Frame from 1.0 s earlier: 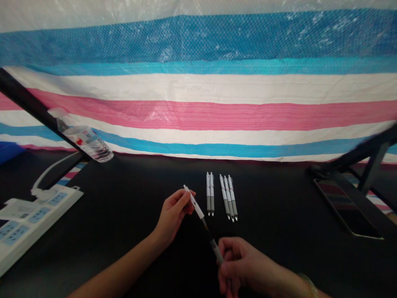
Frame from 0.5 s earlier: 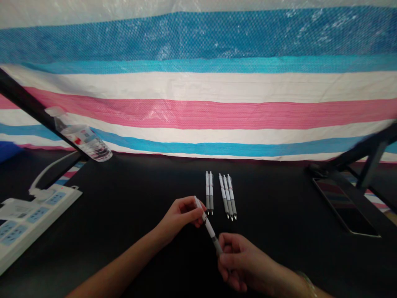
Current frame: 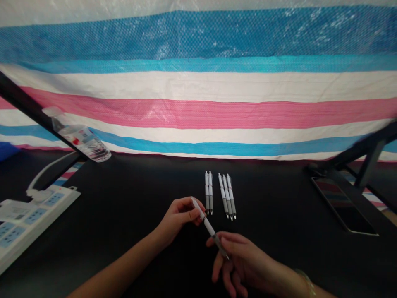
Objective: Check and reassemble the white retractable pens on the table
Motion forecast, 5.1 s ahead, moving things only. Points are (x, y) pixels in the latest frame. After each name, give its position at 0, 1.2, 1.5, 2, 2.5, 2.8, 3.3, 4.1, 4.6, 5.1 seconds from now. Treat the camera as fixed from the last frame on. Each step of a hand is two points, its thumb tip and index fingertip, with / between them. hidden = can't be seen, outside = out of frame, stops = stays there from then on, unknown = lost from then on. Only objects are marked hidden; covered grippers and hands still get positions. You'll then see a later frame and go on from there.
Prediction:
white retractable pen with grey grip: (210, 228) (208, 224) (208, 224) (205, 221) (205, 223) (203, 220) (201, 221) (205, 193) stops
white retractable pen with grey grip: (223, 196) (223, 196) (223, 196) (223, 196) (223, 196) (223, 196) (223, 196) (223, 196) (224, 194) (241, 210)
left hand: (203, 210)/(204, 212) (201, 205)/(201, 208) (202, 205)/(202, 209) (206, 208)/(204, 189) (207, 207)/(201, 190) (206, 204)/(200, 186) (204, 202)/(199, 187) (205, 194)/(202, 182) (203, 211)/(202, 205) (201, 212)/(200, 204)
right hand: (218, 242)/(210, 250) (216, 247)/(217, 249) (218, 243)/(220, 257) (219, 240)/(207, 247) (220, 248)/(208, 244) (220, 250)/(207, 245) (221, 252)/(207, 248) (224, 246)/(211, 234) (225, 224)/(218, 226) (260, 222)/(264, 224)

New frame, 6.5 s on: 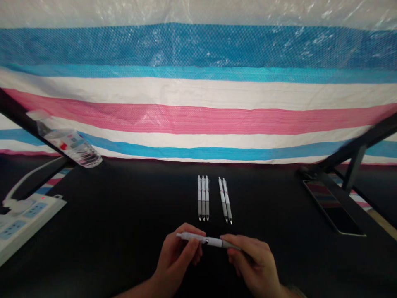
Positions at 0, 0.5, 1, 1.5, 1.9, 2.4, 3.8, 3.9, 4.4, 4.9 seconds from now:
white retractable pen with grey grip: (215, 242) (215, 246) (210, 240) (208, 236) (208, 233) (209, 231) (206, 233) (205, 232) (207, 240) (203, 234)
left hand: (197, 236)/(204, 239) (198, 236)/(204, 244) (191, 229)/(198, 237) (189, 226)/(197, 233) (189, 226)/(197, 231) (186, 223)/(193, 228) (189, 225)/(194, 230) (189, 225)/(194, 230) (192, 227)/(196, 233) (188, 223)/(193, 229)
right hand: (228, 248)/(219, 241) (232, 251)/(221, 240) (230, 246)/(230, 259) (227, 241)/(232, 261) (232, 234)/(234, 258) (239, 234)/(237, 237) (229, 244)/(227, 239) (228, 242)/(226, 237) (229, 239)/(230, 264) (221, 239)/(219, 241)

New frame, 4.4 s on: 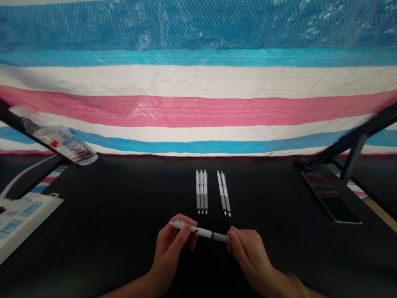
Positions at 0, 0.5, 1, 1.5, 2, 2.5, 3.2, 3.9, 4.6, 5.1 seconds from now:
white retractable pen with grey grip: (205, 233) (201, 228) (199, 227) (200, 228) (200, 225) (196, 222) (195, 218) (193, 217) (194, 191) (196, 193)
left hand: (190, 222)/(195, 226) (186, 218)/(191, 224) (185, 218)/(190, 224) (187, 217)/(192, 224) (196, 220)/(198, 220) (199, 211)/(189, 187) (197, 209)/(186, 187) (194, 205)/(185, 187) (194, 182)/(194, 168) (197, 208)/(199, 200)
right hand: (227, 232)/(229, 255) (219, 232)/(217, 233) (217, 236)/(218, 238) (219, 234)/(225, 259) (219, 229)/(214, 254) (217, 230)/(205, 244) (215, 233)/(206, 246) (214, 234)/(206, 247) (216, 234)/(209, 243) (228, 220)/(212, 212)

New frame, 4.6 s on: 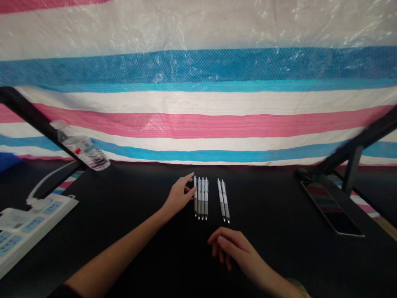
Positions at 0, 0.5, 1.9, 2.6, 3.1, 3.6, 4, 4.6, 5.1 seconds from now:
white retractable pen with grey grip: (221, 200) (221, 200) (217, 233) (211, 238) (206, 236) (206, 233) (207, 234) (206, 232) (209, 228)
left hand: (196, 189)/(195, 175) (197, 213)/(199, 205) (195, 229)/(199, 244) (191, 231)/(187, 260) (185, 230)/(186, 254) (185, 228)/(188, 250) (185, 227)/(189, 251) (183, 226)/(187, 248) (180, 222)/(182, 245)
right hand: (214, 237)/(208, 247) (227, 226)/(212, 218) (239, 227)/(233, 228) (227, 241)/(220, 237) (230, 236)/(229, 253) (231, 232)/(230, 251) (234, 231)/(230, 255) (229, 234)/(227, 244) (252, 226)/(252, 231)

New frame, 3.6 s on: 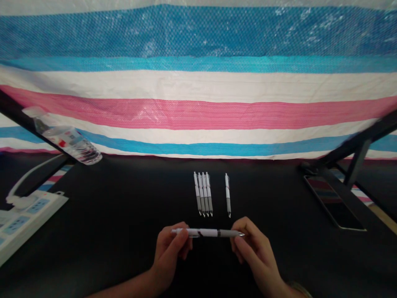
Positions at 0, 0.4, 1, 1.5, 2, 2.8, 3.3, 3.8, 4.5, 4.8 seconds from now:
left hand: (186, 227)/(189, 249) (186, 227)/(189, 250) (184, 225)/(188, 247) (179, 221)/(183, 244) (182, 221)/(187, 244) (184, 220)/(187, 244) (183, 222)/(187, 245) stops
right hand: (236, 231)/(234, 250) (238, 230)/(234, 254) (233, 233)/(231, 242) (258, 225)/(258, 230) (254, 227)/(253, 231) (230, 234)/(227, 231) (226, 238)/(221, 238) (223, 240)/(221, 239) (224, 239)/(219, 237) (223, 238)/(229, 264)

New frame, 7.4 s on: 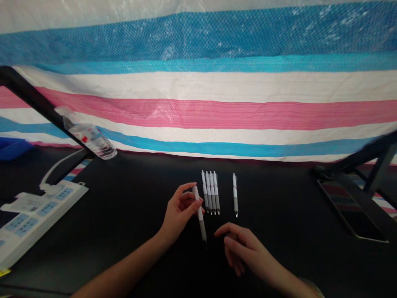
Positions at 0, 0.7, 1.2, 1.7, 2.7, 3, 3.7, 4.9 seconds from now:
white retractable pen with grey grip: (200, 215) (201, 191) stops
white retractable pen with grey grip: (235, 195) (235, 195) (236, 197) (251, 217) (217, 233) (218, 236) (213, 232) (213, 226)
left hand: (203, 200)/(196, 185) (205, 183)/(202, 174) (204, 209)/(208, 202) (215, 241)/(219, 239) (199, 225)/(206, 245) (200, 230)/(205, 251) (191, 230)/(200, 236) (189, 220)/(197, 237)
right hand: (220, 238)/(215, 239) (223, 234)/(218, 235) (237, 217)/(230, 217) (263, 222)/(272, 227) (229, 231)/(221, 244) (234, 239)/(225, 236) (237, 229)/(238, 251) (245, 229)/(245, 231)

